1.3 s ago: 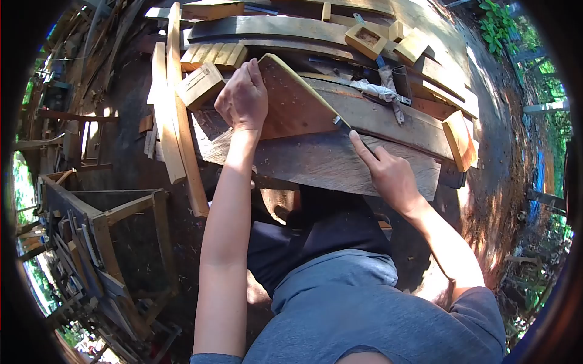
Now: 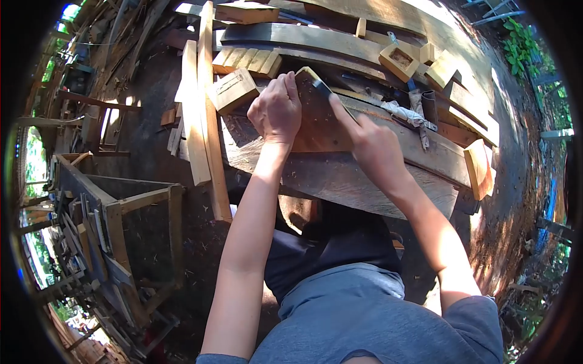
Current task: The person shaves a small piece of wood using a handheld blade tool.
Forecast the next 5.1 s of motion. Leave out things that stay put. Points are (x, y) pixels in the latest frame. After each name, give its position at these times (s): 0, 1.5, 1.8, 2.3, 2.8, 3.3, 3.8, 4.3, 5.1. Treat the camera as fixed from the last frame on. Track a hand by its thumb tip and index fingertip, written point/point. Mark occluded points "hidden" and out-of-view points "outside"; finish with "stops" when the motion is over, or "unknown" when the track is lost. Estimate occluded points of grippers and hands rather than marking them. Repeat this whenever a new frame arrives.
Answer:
black-handled blade tool: (332, 98) (322, 84) (332, 95) (342, 105) (339, 100) (358, 125) (365, 141) (360, 124) (340, 112)
right hand: (359, 136)/(335, 100) (356, 125)/(325, 87) (361, 132)/(334, 97) (370, 145)/(347, 111) (367, 137)/(344, 102) (386, 160)/(361, 128) (388, 172)/(367, 142) (384, 159)/(365, 126) (369, 147)/(346, 114)

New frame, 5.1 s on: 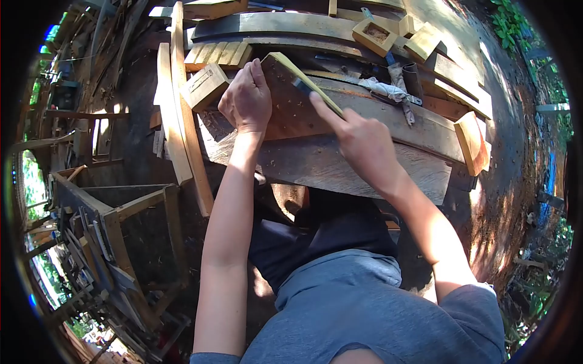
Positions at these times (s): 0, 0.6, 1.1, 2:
black-handled blade tool: (311, 94) (318, 89) (329, 105) (331, 112)
right hand: (346, 127)/(316, 96) (350, 123)/(322, 90) (360, 136)/(331, 104) (361, 142)/(333, 114)

